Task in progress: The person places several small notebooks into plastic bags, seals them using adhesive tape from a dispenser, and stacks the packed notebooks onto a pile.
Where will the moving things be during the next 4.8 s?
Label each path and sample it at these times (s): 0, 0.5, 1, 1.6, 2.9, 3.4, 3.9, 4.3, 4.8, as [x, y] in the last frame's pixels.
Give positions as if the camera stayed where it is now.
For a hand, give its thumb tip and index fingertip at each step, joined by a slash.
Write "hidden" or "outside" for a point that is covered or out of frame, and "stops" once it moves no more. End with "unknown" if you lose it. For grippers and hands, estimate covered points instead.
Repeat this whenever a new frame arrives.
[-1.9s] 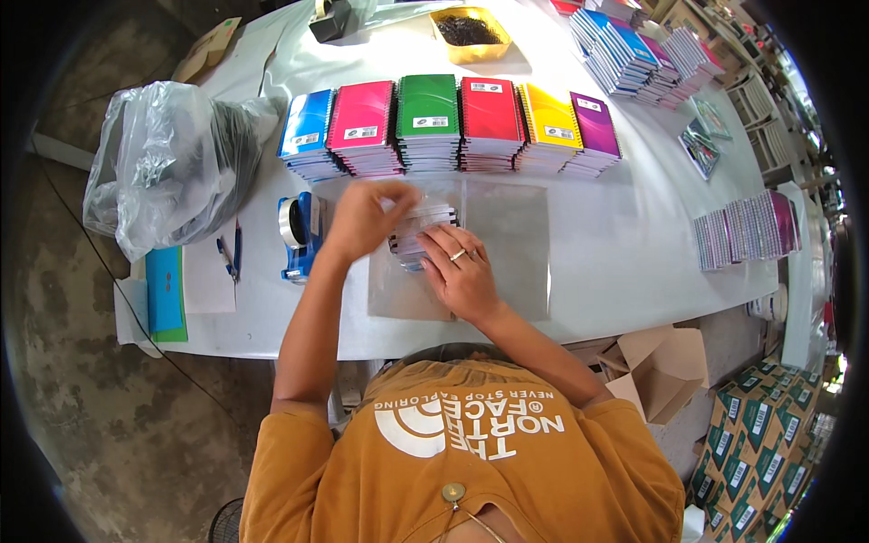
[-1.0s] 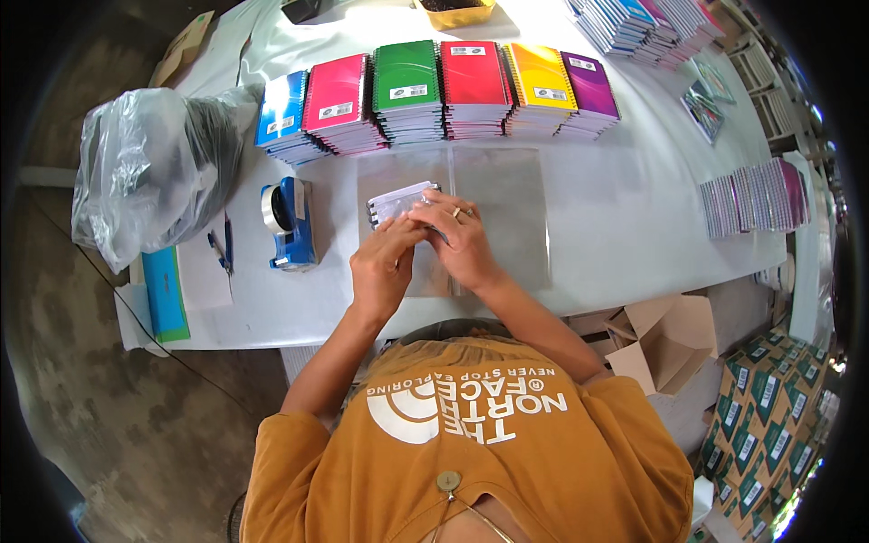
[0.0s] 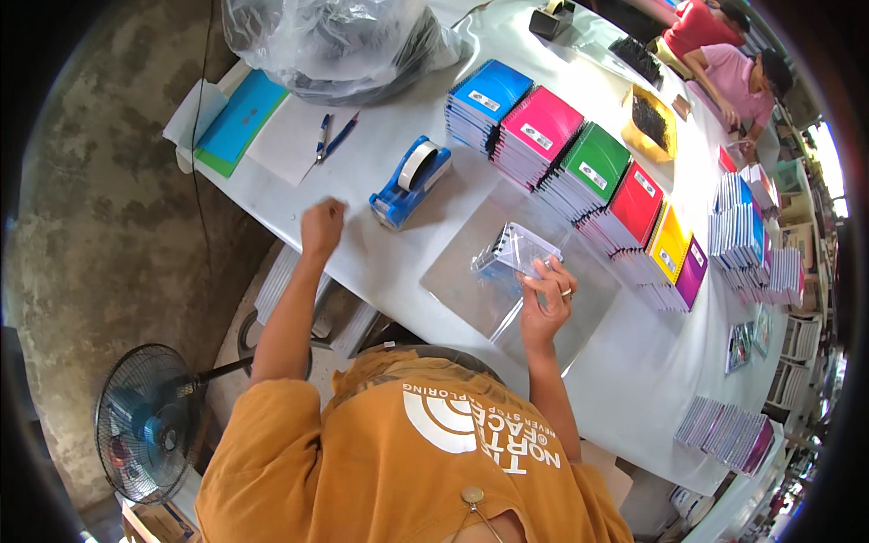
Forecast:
plastic-wrapped notebook pack with purple cover: [521, 255] [525, 259] [528, 260] [655, 386] [683, 415] stops
pair of purple notebooks: [693, 270] [693, 270] [693, 270] [693, 270] [693, 270] [682, 266] [706, 308] [514, 304] [511, 298]
left hand: [347, 204]/[342, 210] [513, 276]/[495, 300] [466, 272]/[444, 275] [473, 235]/[470, 192] [508, 509]/[520, 500] [538, 332]/[536, 315] [491, 308]/[493, 264] [484, 305]/[497, 281] [497, 303]/[503, 273]
right hand: [520, 277]/[529, 281] [516, 283]/[524, 274] [513, 278]/[526, 248] [631, 412]/[653, 400] [678, 385]/[703, 380] [679, 265]/[687, 274] [709, 317]/[705, 303] [525, 324]/[544, 311] [532, 328]/[551, 311]

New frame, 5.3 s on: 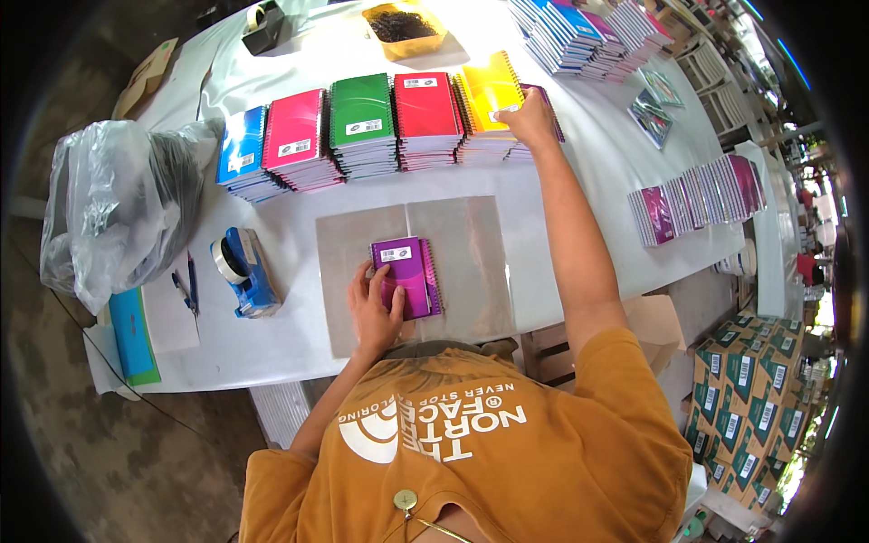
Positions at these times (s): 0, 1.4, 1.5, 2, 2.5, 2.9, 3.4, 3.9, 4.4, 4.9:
pair of purple notebooks: [406, 278] [376, 249] hidden hidden hidden hidden hidden hidden hidden hidden
pair of yellow notebooks: [490, 94] [407, 278] [407, 278] [409, 274] [406, 274] [406, 274] [406, 274] [406, 274] hidden hidden
pair of red notebooks: [426, 105] [426, 105] [426, 105] [421, 97] [433, 72] [392, 297] [403, 272] [404, 272] hidden hidden
green notebook: [361, 110] [361, 110] [361, 110] [361, 110] [361, 110] [361, 110] [357, 106] [484, 183] [438, 260] [408, 275]
green notebook: hidden hidden hidden hidden hidden hidden hidden [357, 105] [390, 260] [375, 275]
left hand: [399, 290]/[386, 268] [392, 284]/[367, 257] [395, 282]/[369, 256] [398, 268]/[377, 242] [362, 256]/[341, 228] [368, 280]/[384, 273] [360, 141]/[362, 119] [365, 143]/[362, 115] [397, 323]/[402, 307] [302, 164]/[295, 134]
right hand: [489, 115]/[518, 99] [443, 288]/[449, 273] [442, 293]/[444, 279] [430, 113]/[451, 110] [462, 83]/[463, 76] [450, 245]/[439, 223] [416, 270]/[439, 234] [500, 179]/[490, 163] [450, 253]/[445, 228] [432, 277]/[441, 240]

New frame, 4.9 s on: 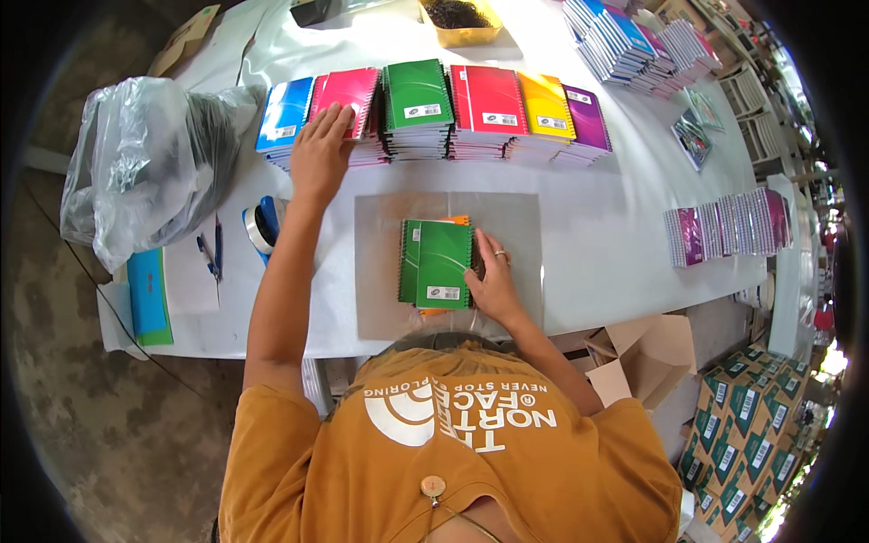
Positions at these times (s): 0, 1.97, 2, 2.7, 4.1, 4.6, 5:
pair of pink notebooks: [344, 103] [447, 265] [446, 265] [457, 262] hidden hidden hidden
blue notebook: [284, 114] [284, 114] [284, 114] [421, 288] hidden [439, 246] [440, 244]
stack of assorted spiral notebooks: hidden hidden hidden hidden [441, 281] [441, 249] [442, 246]
left hand: [350, 139]/[346, 108] [360, 203]/[334, 162] [337, 178]/[311, 137] [405, 254]/[393, 238] [428, 294]/[423, 257] [447, 268]/[431, 267] [445, 269]/[428, 262]
right hand: [468, 269]/[481, 233] [465, 271]/[484, 241] [465, 271]/[484, 241] [466, 261]/[464, 242] [442, 299]/[459, 247] [450, 253]/[463, 275] [447, 257]/[474, 278]

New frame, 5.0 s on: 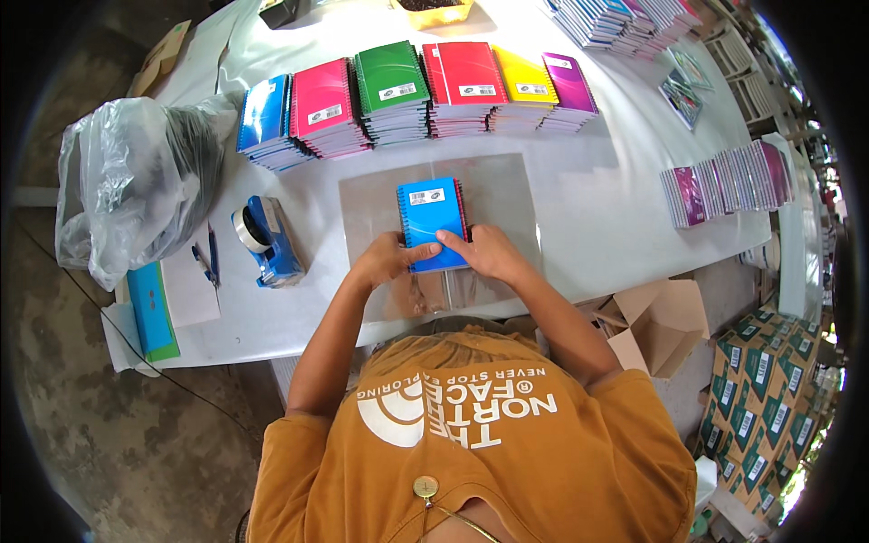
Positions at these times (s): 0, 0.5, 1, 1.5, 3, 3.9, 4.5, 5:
left hand: [438, 248]/[422, 245] [441, 252]/[420, 248] [422, 227]/[393, 203] [371, 246]/[341, 231] [423, 243]/[414, 246] [433, 290]/[430, 249] [406, 335]/[408, 331] [255, 274]/[269, 270]
right hand: [439, 236]/[471, 256] [442, 237]/[477, 260] [468, 221]/[475, 196] [511, 232]/[527, 210] [458, 230]/[469, 237] [437, 249]/[448, 251] [457, 254]/[452, 257] [451, 258]/[433, 217]

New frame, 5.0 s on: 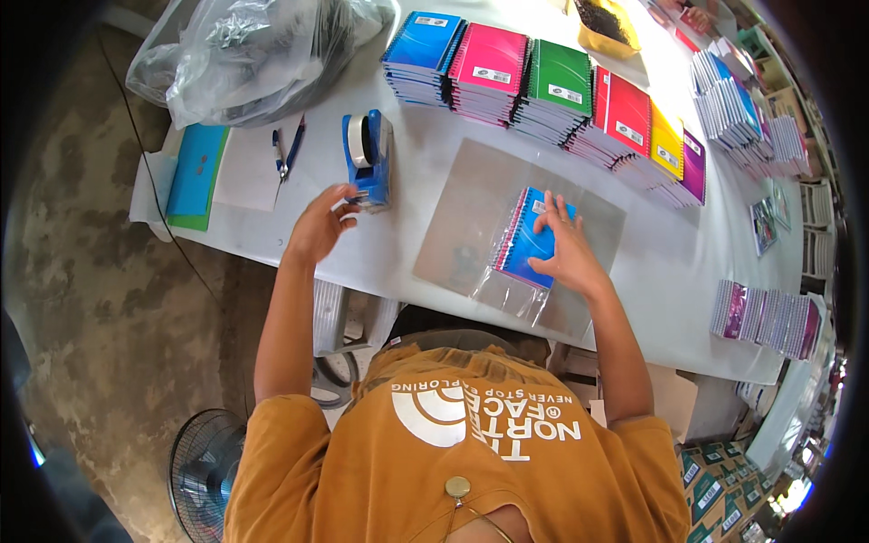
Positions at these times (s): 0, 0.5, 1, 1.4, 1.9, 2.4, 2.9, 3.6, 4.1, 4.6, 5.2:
blue tape dispenser: [365, 160] [365, 160] [365, 160] [365, 160] [365, 160] [365, 160] [365, 160] [379, 180] stops
stack of assorted spiral notebooks: [534, 239] [533, 239] [520, 232] [538, 203] [537, 204] [541, 206] [537, 206] [541, 208] [533, 208] [535, 203] [516, 203]
clear plastic wrapping sheet: [531, 244] [531, 245] [521, 239] [538, 207] [540, 205] [542, 207] [538, 209] [539, 212] [534, 211] [532, 208] [513, 205]
left hand: [341, 186]/[356, 188] [511, 218]/[494, 236] [501, 209]/[490, 174] [516, 202]/[511, 169] [547, 245]/[543, 200] [539, 189]/[553, 165] [364, 169]/[360, 164] [337, 180]/[340, 185] [539, 224]/[527, 254] [511, 256]/[488, 270] [547, 280]/[544, 287]
right hand: [533, 262]/[534, 218] [526, 262]/[540, 199] [543, 217]/[592, 200] [544, 206]/[573, 174] [554, 210]/[598, 190] [537, 230]/[541, 205] [542, 231]/[542, 231] [547, 230]/[545, 231] [539, 234]/[544, 221] [531, 203]/[540, 176] [515, 226]/[525, 158]

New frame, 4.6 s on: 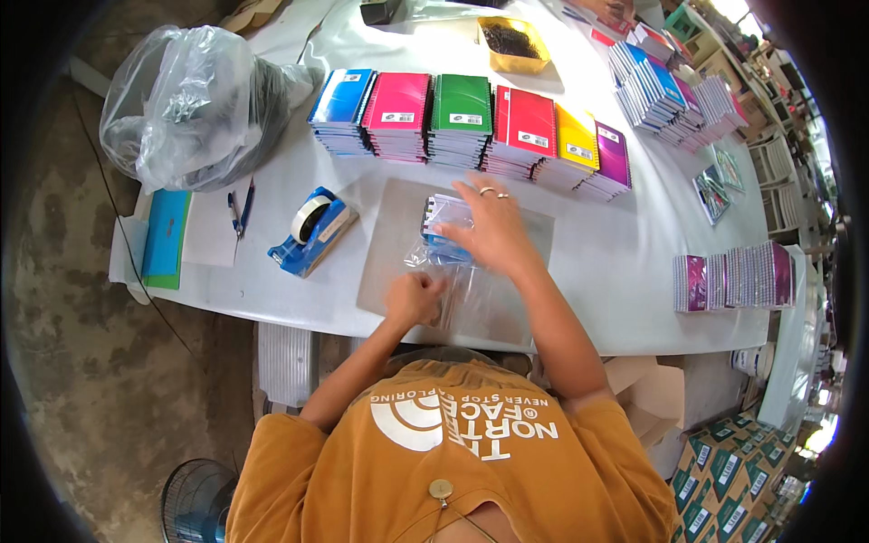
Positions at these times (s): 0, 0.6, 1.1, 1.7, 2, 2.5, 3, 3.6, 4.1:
stack of assorted spiral notebooks: [455, 225] [434, 227] [422, 236] [425, 228] [426, 224] [419, 219] [425, 222] [416, 219] [424, 221]
clear plastic wrapping sheet: [452, 231] [431, 230] [422, 236] [425, 228] [426, 224] [419, 219] [425, 222] [416, 219] [424, 221]
left hand: [448, 280]/[430, 297] [481, 295]/[485, 303] [403, 213]/[417, 217] [369, 245]/[361, 190] [406, 234]/[398, 208] [453, 273]/[423, 215] [429, 205]/[428, 185] [394, 260]/[407, 238] [302, 257]/[302, 258]
right hand: [448, 225]/[455, 200] [433, 248]/[434, 186] [433, 220]/[424, 214] [428, 274]/[476, 197] [434, 219]/[451, 190] [441, 230]/[462, 196] [422, 247]/[417, 223] [426, 239]/[422, 233] [432, 239]/[429, 238]

